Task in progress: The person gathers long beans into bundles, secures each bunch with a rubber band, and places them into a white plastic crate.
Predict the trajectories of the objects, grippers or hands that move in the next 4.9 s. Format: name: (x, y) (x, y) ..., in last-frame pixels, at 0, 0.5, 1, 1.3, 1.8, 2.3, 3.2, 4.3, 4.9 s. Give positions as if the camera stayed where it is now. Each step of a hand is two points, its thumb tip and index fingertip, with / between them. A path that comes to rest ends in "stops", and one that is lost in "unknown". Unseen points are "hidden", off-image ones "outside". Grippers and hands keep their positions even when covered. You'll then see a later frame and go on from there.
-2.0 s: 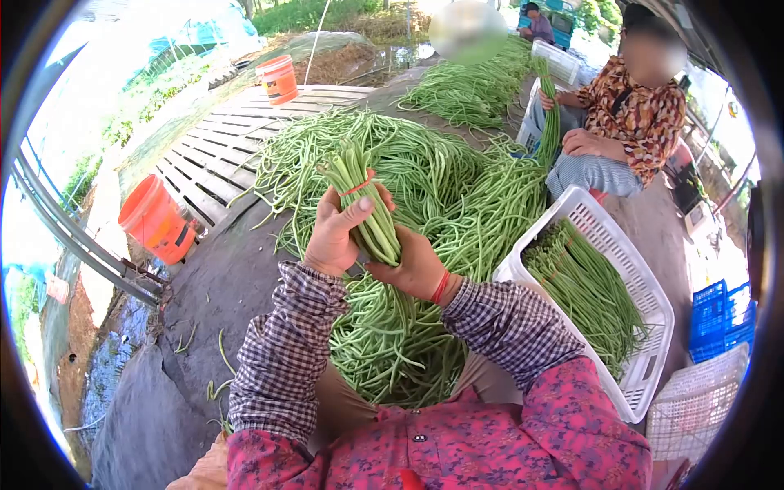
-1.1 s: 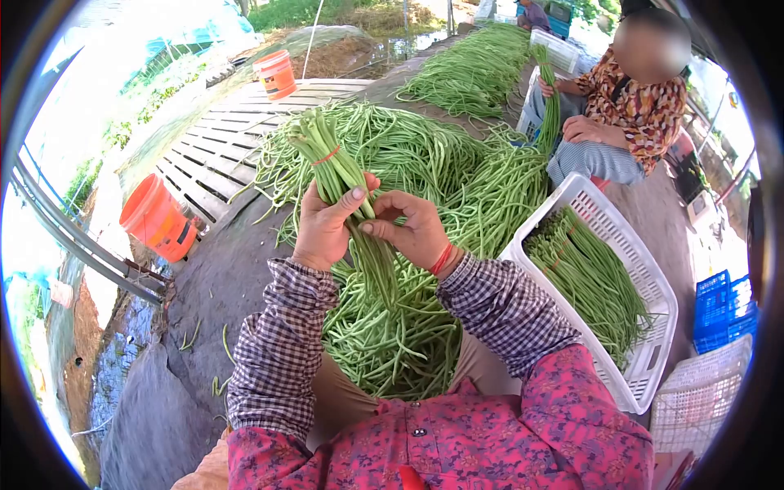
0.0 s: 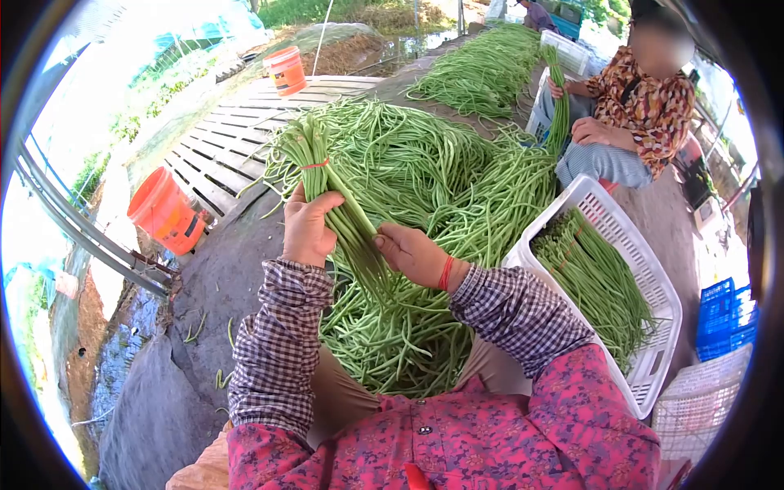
bundle of long beans with red rubber band: (338, 211) (282, 211) (333, 205) (333, 208) (317, 209) (311, 202) (345, 203) (344, 201) (391, 230)
single long green bean: (360, 220) (457, 102) hidden hidden hidden hidden hidden hidden hidden
left hand: (334, 190)/(326, 172) (252, 182)/(260, 168) (313, 176)/(324, 164) (322, 181)/(324, 166) (285, 176)/(285, 163) (283, 185)/(288, 157) (339, 196)/(344, 167) (340, 195)/(338, 164) (384, 223)/(408, 207)
right hand: (374, 251)/(380, 254) (464, 155)/(457, 173) (382, 225)/(382, 220) (394, 199)/(384, 205) (387, 235)/(388, 250) (427, 216)/(415, 209) (378, 196)/(374, 202) (376, 225)/(376, 218) (387, 198)/(361, 184)

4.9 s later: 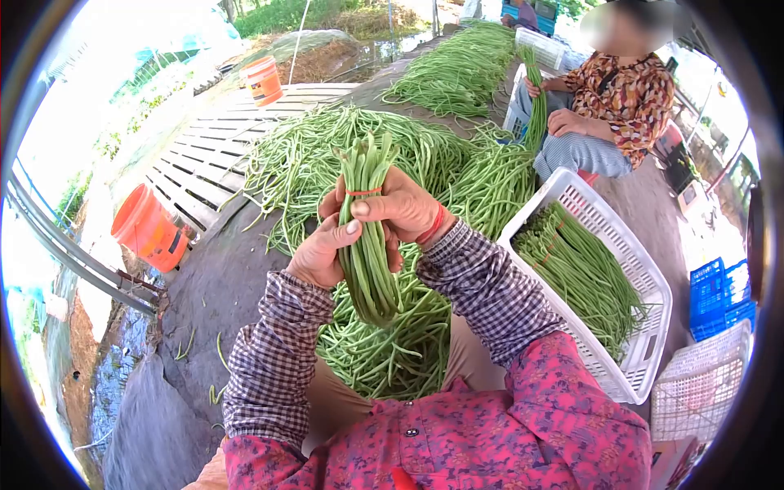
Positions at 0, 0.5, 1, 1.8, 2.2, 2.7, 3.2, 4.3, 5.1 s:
bundle of long beans with red rubber band: (366, 235) (372, 213) (361, 213) (362, 225) (359, 228) (360, 231) (361, 230) (349, 228) (347, 227)
left hand: (358, 229)/(383, 212) (385, 239)/(393, 214) (348, 204)/(370, 184) (353, 204)/(360, 179) (345, 206)/(353, 179) (355, 211)/(351, 183) (370, 216)/(355, 174) (363, 215)/(348, 181) (352, 221)/(345, 181)
right hand: (358, 204)/(334, 192) (354, 135)/(356, 149) (378, 178)/(386, 154) (362, 225)/(365, 200) (373, 213)/(377, 190) (371, 204)/(377, 186) (391, 171)/(400, 157) (392, 170)/(403, 165) (420, 189)/(424, 186)

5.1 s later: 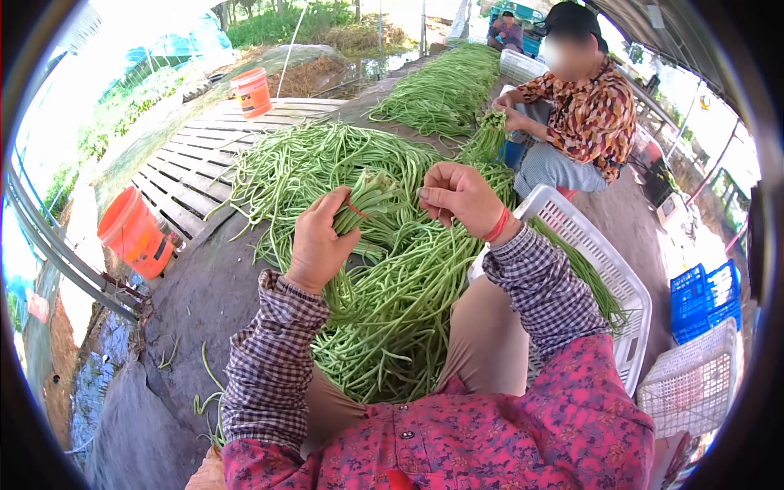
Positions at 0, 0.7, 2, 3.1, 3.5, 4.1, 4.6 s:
bundle of long beans with red rubber band: (349, 233) (357, 235) (333, 220) (273, 229) (308, 213) (323, 198) (326, 209)
left hand: (354, 228)/(349, 189) (356, 235)/(356, 192) (309, 184)/(331, 167) (222, 180)/(257, 159) (283, 209)/(275, 164) (344, 234)/(348, 207) (338, 229)/(345, 204)
right hand: (418, 198)/(421, 197) (404, 209)/(405, 202) (364, 247)/(349, 220) (327, 234)/(318, 203) (293, 229)/(285, 220) (342, 219)/(360, 208) (356, 197)/(363, 198)

